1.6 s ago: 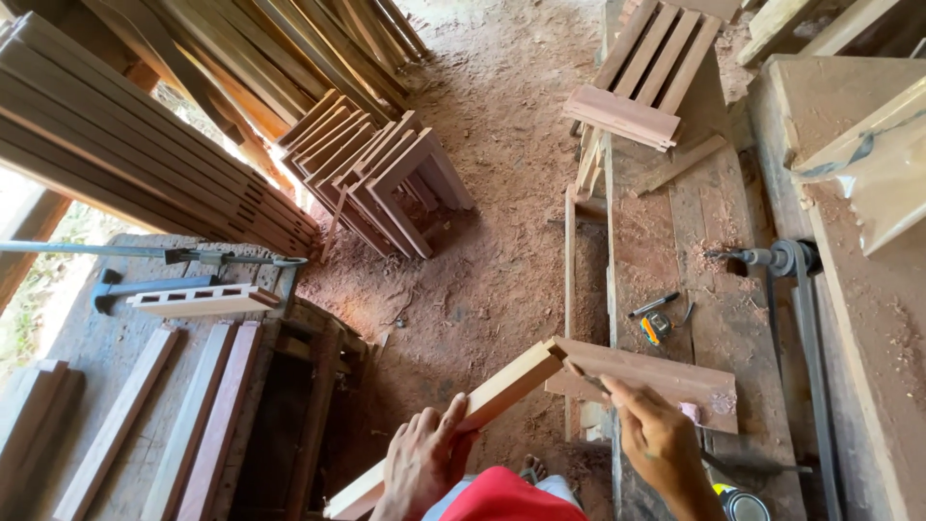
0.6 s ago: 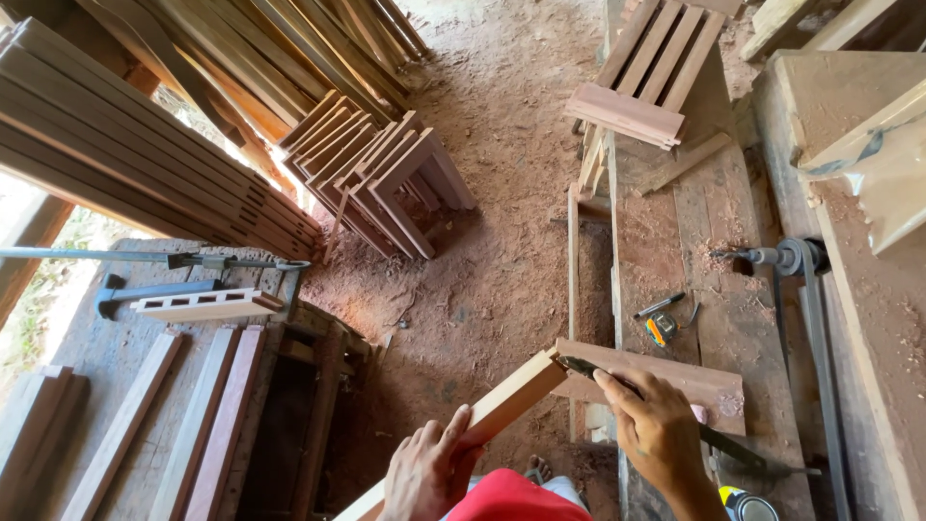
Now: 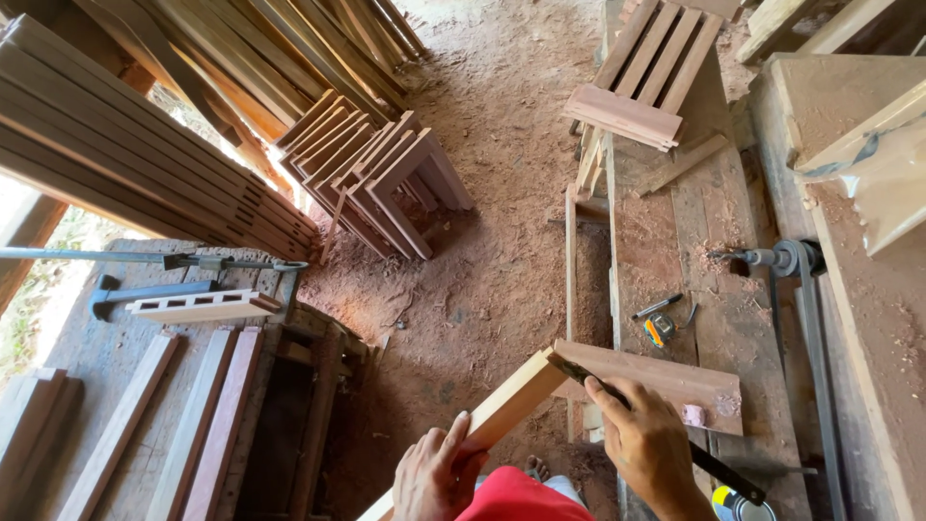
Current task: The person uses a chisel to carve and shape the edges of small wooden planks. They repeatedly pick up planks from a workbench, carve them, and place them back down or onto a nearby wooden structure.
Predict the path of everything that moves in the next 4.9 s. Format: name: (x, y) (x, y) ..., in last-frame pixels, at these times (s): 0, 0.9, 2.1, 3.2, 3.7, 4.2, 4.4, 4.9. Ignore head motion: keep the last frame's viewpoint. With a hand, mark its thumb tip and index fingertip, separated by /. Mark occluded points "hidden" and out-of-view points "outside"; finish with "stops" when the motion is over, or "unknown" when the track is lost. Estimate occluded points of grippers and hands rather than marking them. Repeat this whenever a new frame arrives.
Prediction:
light wooden slat with tenon ends: (463, 440) (402, 370) (460, 413) (456, 418) (429, 402) (446, 324) (464, 329) (488, 338)
long dark metal chisel blade: (654, 426) (618, 367) (623, 363) (623, 381) (611, 383) (620, 394) (609, 430) (584, 415)
left hand: (481, 456)/(464, 415) (414, 386)/(394, 345) (442, 439)/(463, 439) (455, 442)/(464, 395) (432, 421)/(445, 366) (429, 302)/(456, 297) (449, 304)/(475, 301) (469, 316)/(491, 314)
right hand: (606, 409)/(593, 379) (624, 391)/(625, 363) (589, 346)/(566, 332) (586, 379)/(563, 355) (615, 392)/(600, 364) (615, 397)/(600, 374) (585, 431)/(575, 404) (562, 417)/(557, 392)

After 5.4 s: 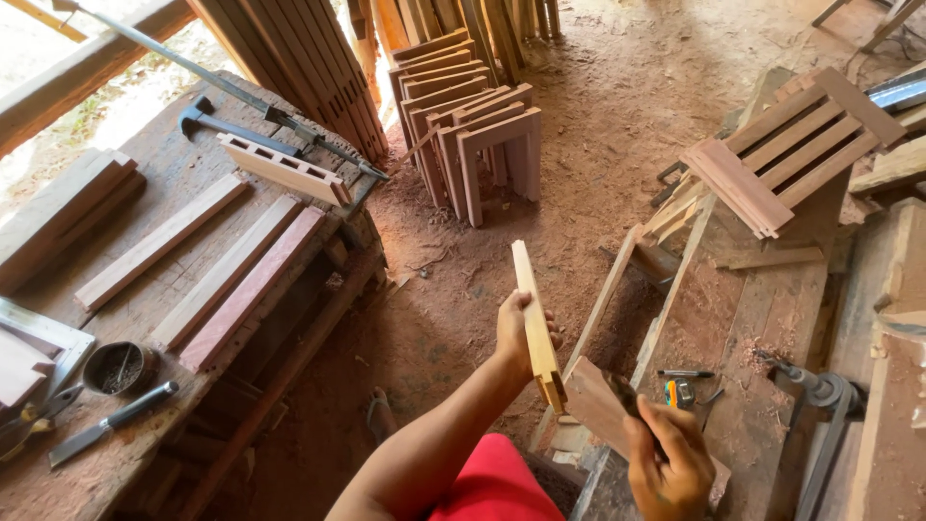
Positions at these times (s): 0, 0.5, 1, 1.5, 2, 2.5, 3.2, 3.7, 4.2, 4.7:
light wooden slat with tenon ends: (537, 327) (534, 326) (528, 326) (529, 337) (525, 333) (526, 334) (525, 333) (526, 336) (516, 287) (486, 271)
long dark metal chisel blade: (651, 434) (607, 438) (610, 448) (627, 456) (666, 457) (640, 456) (620, 477) (632, 478) outside (652, 518)
left hand: (529, 295)/(549, 303) (524, 298)/(542, 303) (518, 297)/(534, 301) (522, 306)/(534, 315) (518, 307)/(529, 304) (521, 303)/(537, 308) (520, 303)/(539, 314) (521, 304)/(540, 317) (516, 290)/(519, 277) (474, 259)/(491, 263)
right hand: (631, 424)/(642, 401) (583, 432)/(589, 409) (586, 444)/(592, 418) (594, 438)/(601, 418) (633, 436)/(640, 415) (607, 430)/(615, 414) (584, 458)/(589, 434) (593, 462)/(605, 444) outside/(694, 507) (652, 511)/(656, 496)

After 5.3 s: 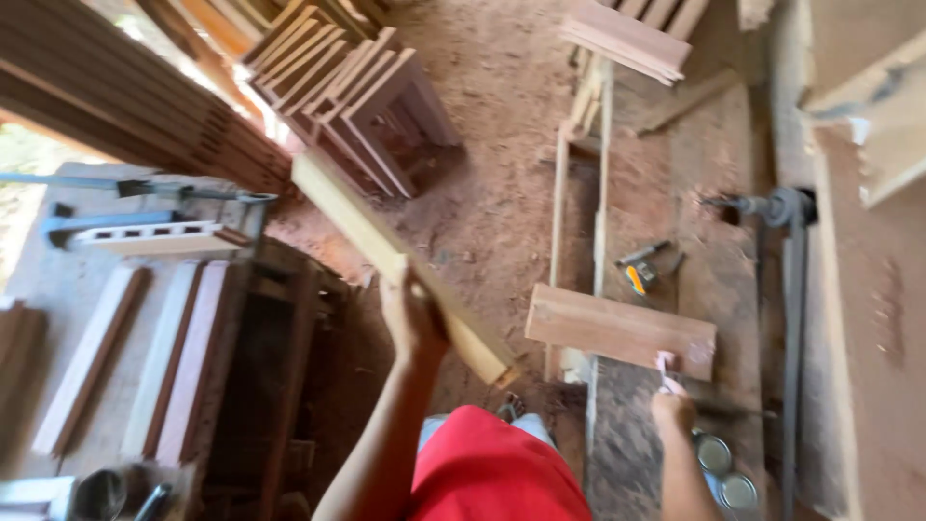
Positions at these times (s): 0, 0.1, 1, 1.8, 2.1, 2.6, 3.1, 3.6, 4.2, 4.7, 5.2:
light wooden slat with tenon ends: (402, 269) (411, 271) (459, 293) (343, 254) (352, 282) (414, 291) (378, 279) (442, 305) (456, 316) (452, 310) (448, 307)
long dark metal chisel blade: (671, 397) (657, 406) (591, 406) (599, 393) (592, 375) (590, 389) (593, 390) (574, 392) (586, 382) (594, 387) (609, 397)
left hand: (403, 265)/(410, 259) (424, 265)/(426, 264) (462, 291)/(475, 275) (435, 295)/(352, 276) (415, 298)/(336, 281) (435, 300)/(383, 262) (421, 298)/(353, 272) (442, 297)/(436, 279) (456, 302)/(446, 281) (452, 301)/(433, 279) (448, 299)/(446, 285)
right hand: (666, 391)/(662, 382) (656, 383)/(650, 368) (570, 411)/(557, 395) (569, 380)/(550, 360) (568, 369)/(552, 350) (553, 398)/(535, 385) (563, 390)/(548, 378) (543, 393)/(529, 383) (548, 381)/(534, 374) (553, 383)/(546, 370) (559, 383)/(548, 369)

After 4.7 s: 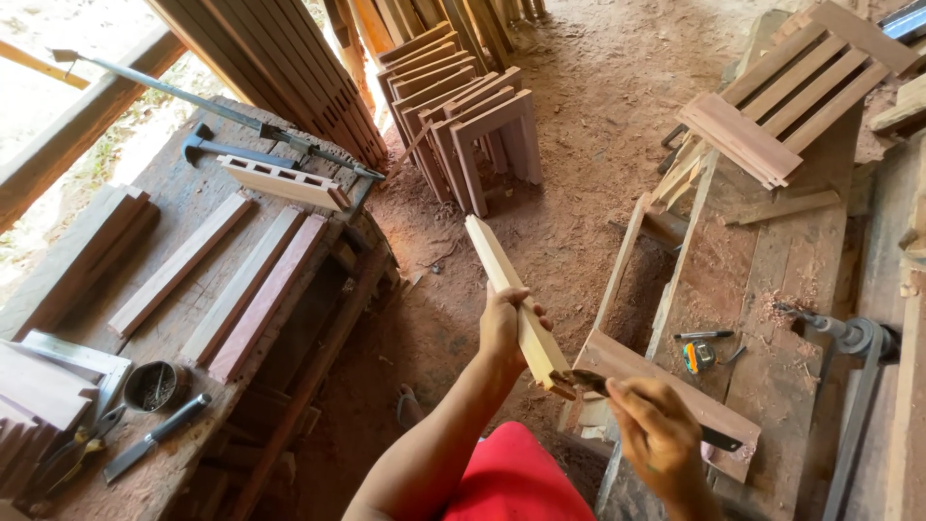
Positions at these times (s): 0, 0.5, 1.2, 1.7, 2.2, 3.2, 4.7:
light wooden slat with tenon ends: (518, 307) (517, 304) (550, 281) (582, 278) (591, 277) (525, 333) (532, 333)
long dark metal chisel blade: (654, 411) (663, 426) (696, 463) (683, 462) (661, 440) (662, 417) (663, 411)
left hand: (525, 297)/(505, 274) (522, 294)/(516, 283) (504, 284)/(495, 282) (512, 287)/(507, 284) (525, 289)/(518, 288) (536, 316)/(536, 310) (539, 316)/(534, 305)
right hand: (610, 397)/(610, 382) (612, 401)/(607, 384) (692, 450)/(693, 437) (681, 453)/(684, 437) (656, 429)/(657, 424) (610, 404)/(605, 387) (622, 391)/(622, 376)

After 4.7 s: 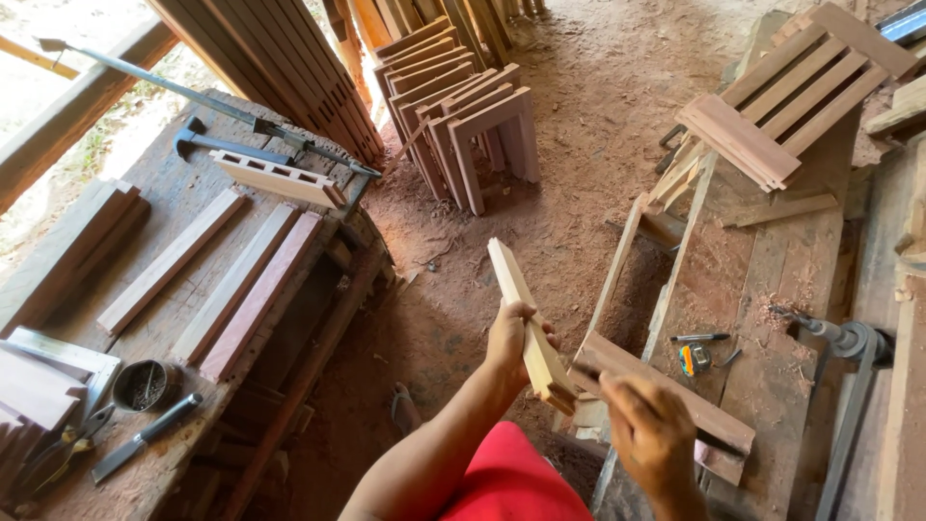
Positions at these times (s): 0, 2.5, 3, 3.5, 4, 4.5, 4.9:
light wooden slat with tenon ends: (528, 327) (187, 277) (192, 265) stops
long dark metal chisel blade: (654, 410) hidden hidden (518, 394) (552, 380) (643, 410) (634, 398)
light wooden slat with tenon ends: hidden (215, 296) (215, 293) (106, 250) (410, 325) (483, 348) (504, 359)
left hand: (535, 314)/(530, 304) (250, 327)/(248, 305) (246, 303)/(223, 288) (124, 286)/(107, 287) (405, 349)/(436, 322) (490, 371)/(499, 319) (489, 392)/(500, 335)

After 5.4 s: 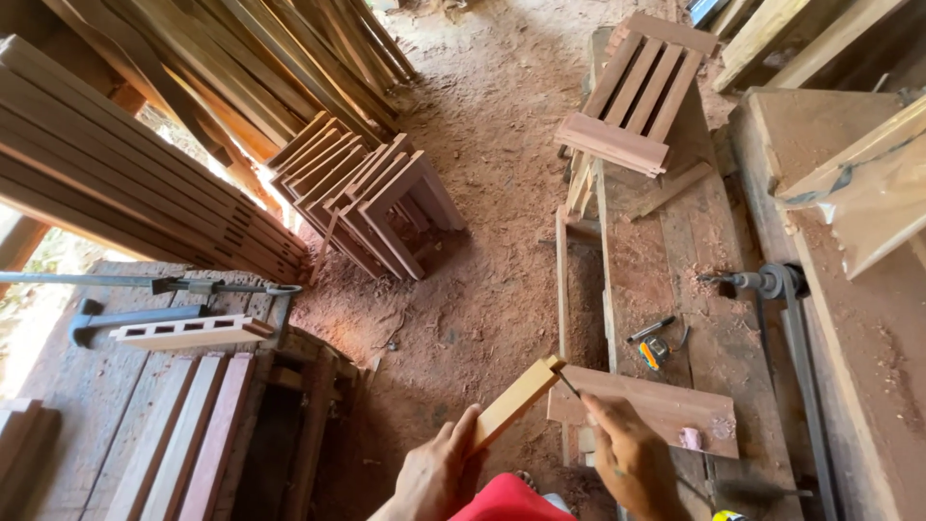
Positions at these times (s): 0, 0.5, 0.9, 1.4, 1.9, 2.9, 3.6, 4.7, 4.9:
long dark metal chisel blade: (622, 434) (585, 395) (594, 416) (724, 461) (690, 454) (642, 422) (624, 420) (642, 405) (643, 399)
light wooden slat with tenon ends: (477, 431) (494, 431) (470, 426) (409, 387) (409, 385) (482, 433) (479, 419) (466, 412) (471, 421)
left hand: (483, 453)/(474, 407) (491, 468)/(481, 414) (477, 447)/(466, 406) (407, 420)/(387, 382) (404, 428)/(393, 391) (480, 465)/(473, 416) (478, 441)/(467, 400) (468, 446)/(446, 398) (466, 461)/(459, 407)
right hand: (601, 422)/(588, 390) (567, 398)/(573, 371) (580, 416)/(569, 388) (717, 454)/(723, 435) (685, 454)/(689, 439) (622, 418)/(604, 388) (607, 412)/(586, 388) (627, 407)/(614, 388) (636, 398)/(627, 375)

